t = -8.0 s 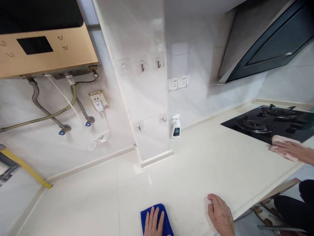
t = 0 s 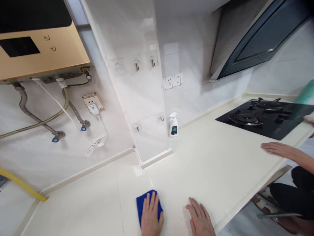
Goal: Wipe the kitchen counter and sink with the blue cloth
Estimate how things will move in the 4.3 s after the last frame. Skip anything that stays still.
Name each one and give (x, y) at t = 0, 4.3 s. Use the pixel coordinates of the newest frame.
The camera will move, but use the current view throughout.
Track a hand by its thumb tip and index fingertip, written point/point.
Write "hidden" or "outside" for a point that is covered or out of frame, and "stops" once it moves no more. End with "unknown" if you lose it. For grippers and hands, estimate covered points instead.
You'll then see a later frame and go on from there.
blue cloth: (150, 208) (175, 200)
left hand: (157, 211)/(157, 196) (145, 208)/(143, 197)
right hand: (195, 218)/(187, 207) (170, 199)/(166, 188)

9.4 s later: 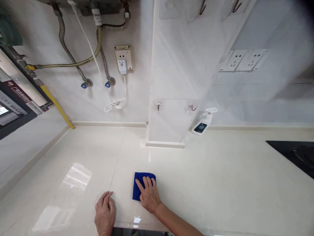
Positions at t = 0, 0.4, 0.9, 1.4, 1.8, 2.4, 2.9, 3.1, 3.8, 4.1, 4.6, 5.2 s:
blue cloth: (144, 186) (173, 184) (160, 156) (125, 170) (124, 182) (125, 169) (108, 166) (108, 166) (126, 162) (149, 187) (103, 178) (103, 177)
right hand: (140, 194)/(137, 179) (177, 188)/(169, 177) (154, 155)/(160, 148) (121, 176)/(121, 164) (145, 188)/(142, 178) unknown

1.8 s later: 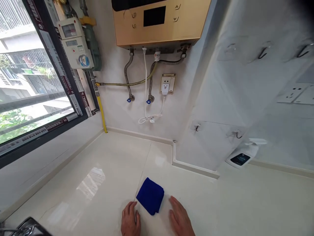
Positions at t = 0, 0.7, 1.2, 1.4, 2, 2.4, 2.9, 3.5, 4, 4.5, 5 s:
blue cloth: (150, 195) (151, 182) (135, 174) (134, 174) (152, 175) (177, 211) (129, 185) (129, 184) (132, 180) (132, 184) (143, 170)
left hand: (135, 210)/(137, 202) (156, 189)/(159, 179) (135, 172)/(137, 167) (142, 171)/(138, 163) (162, 178)/(162, 168) (189, 227)/(195, 208) (138, 188)/(140, 177) (132, 177)/(132, 173) (138, 178)/(137, 170) (132, 176)/(132, 175) (136, 177)/(138, 177)

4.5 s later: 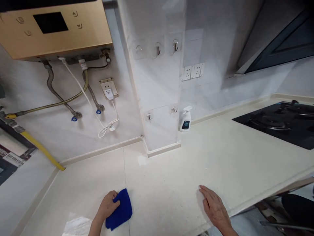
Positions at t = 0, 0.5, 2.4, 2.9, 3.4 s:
blue cloth: (119, 209) (124, 186) (137, 145) (106, 174) (95, 217)
left hand: (116, 201)/(116, 200) (120, 199)/(122, 197) (142, 146)/(141, 142) (111, 173)/(109, 168) (107, 213)/(101, 206)

